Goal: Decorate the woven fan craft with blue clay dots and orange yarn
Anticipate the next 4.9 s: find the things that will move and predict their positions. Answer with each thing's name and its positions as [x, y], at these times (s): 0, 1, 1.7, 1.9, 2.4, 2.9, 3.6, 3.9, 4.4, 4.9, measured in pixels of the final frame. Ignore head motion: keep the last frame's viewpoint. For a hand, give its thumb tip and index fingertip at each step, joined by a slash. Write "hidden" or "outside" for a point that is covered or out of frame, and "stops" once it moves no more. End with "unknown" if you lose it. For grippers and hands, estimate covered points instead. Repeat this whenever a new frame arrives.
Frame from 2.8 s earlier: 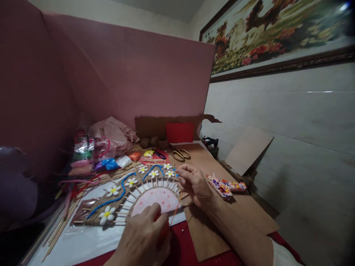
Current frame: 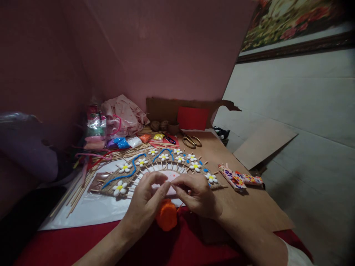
small dark thread snips: [170, 139] [170, 139] [170, 139] [170, 139] [174, 134] [179, 129] [169, 169] [167, 171] [162, 174] [162, 175]
right hand: [175, 187]/[169, 191] [168, 189]/[167, 194] [175, 164]/[173, 166] [177, 144]/[175, 147] [168, 139]/[170, 136] [181, 125]/[181, 129] [171, 175]/[170, 178] [171, 176]/[169, 184] [162, 180]/[160, 180] [161, 180]/[156, 180]

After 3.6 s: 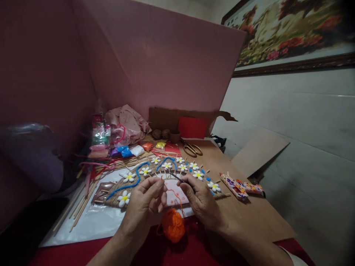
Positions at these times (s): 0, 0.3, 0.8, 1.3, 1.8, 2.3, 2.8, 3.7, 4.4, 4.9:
small dark thread snips: [177, 178] [176, 180] [170, 183] [171, 184] [170, 184] [170, 185] [170, 185] [177, 178] [175, 147] [179, 149]
right hand: [180, 184]/[177, 187] [180, 185]/[176, 193] [170, 189]/[168, 189] [170, 189]/[164, 189] [170, 190]/[164, 190] [170, 191]/[163, 187] [171, 192]/[163, 187] [177, 183]/[170, 181] [177, 148]/[176, 148] [162, 185]/[159, 193]

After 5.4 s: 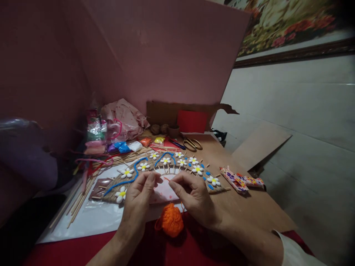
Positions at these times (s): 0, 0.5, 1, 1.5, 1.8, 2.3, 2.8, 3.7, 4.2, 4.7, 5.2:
right hand: [172, 184]/[171, 190] [174, 182]/[171, 185] [174, 187]/[172, 190] [176, 186]/[173, 188] [179, 184]/[176, 186] [176, 187]/[173, 189] [175, 189]/[172, 191] [173, 189]/[171, 191] [174, 189]/[171, 188] [174, 189]/[171, 192] [175, 187]/[173, 189]

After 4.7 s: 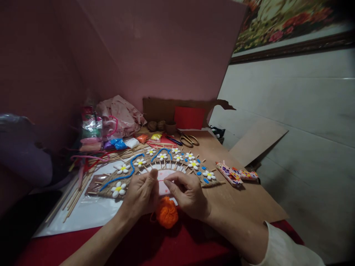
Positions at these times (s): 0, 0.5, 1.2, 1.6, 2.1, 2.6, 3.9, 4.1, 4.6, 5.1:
orange yarn ball with loose strand: [167, 213] [167, 213] [167, 213] [166, 213] [167, 213] [167, 200] [167, 211] [168, 211] [168, 212] [169, 214]
small brown bead cup: [170, 129] [170, 129] [170, 129] [170, 129] [170, 129] [171, 126] [162, 168] [165, 169] [170, 172] [172, 172]
left hand: [158, 169]/[157, 191] [160, 171]/[158, 182] [161, 175]/[158, 187] [163, 177]/[161, 186] [152, 157]/[152, 165] [170, 127]/[173, 122] [158, 182]/[163, 178] [162, 186]/[168, 180] [167, 169]/[166, 165] [171, 167]/[170, 169]
right hand: [167, 183]/[165, 185] [169, 180]/[167, 183] [162, 184]/[158, 175] [166, 179]/[166, 184] [171, 173]/[172, 179] [171, 173]/[171, 180] [177, 166]/[180, 162] [176, 167]/[181, 161] [178, 172]/[182, 165] [176, 174]/[180, 167]

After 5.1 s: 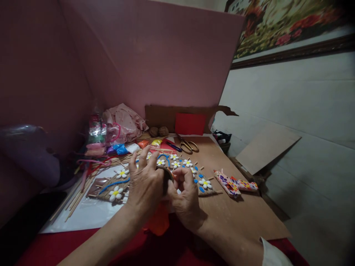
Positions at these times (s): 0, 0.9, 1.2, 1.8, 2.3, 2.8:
small brown bead cup: [166, 180] [165, 174] [166, 171] stops
small dark bead: hidden hidden hidden hidden [156, 174] [148, 172]
left hand: [165, 174]/[164, 176] [157, 178]/[164, 177] [164, 181]/[165, 188] [161, 183]/[163, 185] [159, 175]/[156, 174] [148, 173]/[146, 172]
right hand: [169, 182]/[172, 175] [173, 174]/[178, 169] [172, 176]/[177, 170] [173, 177]/[176, 172] [176, 171]/[181, 168] [176, 170]/[181, 167]

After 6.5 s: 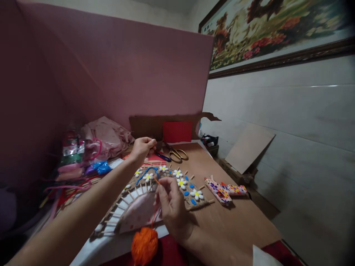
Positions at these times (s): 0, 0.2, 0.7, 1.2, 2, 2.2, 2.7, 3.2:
left hand: [155, 142]/[156, 144] [150, 163]/[153, 162] [137, 188]/[139, 185] [139, 193]/[139, 194] [143, 198]/[145, 200] [144, 198]/[144, 203] stops
right hand: [160, 187]/[157, 184] [159, 185]/[159, 185] [157, 193]/[157, 194] [157, 197]/[158, 198] [153, 206]/[154, 211] stops

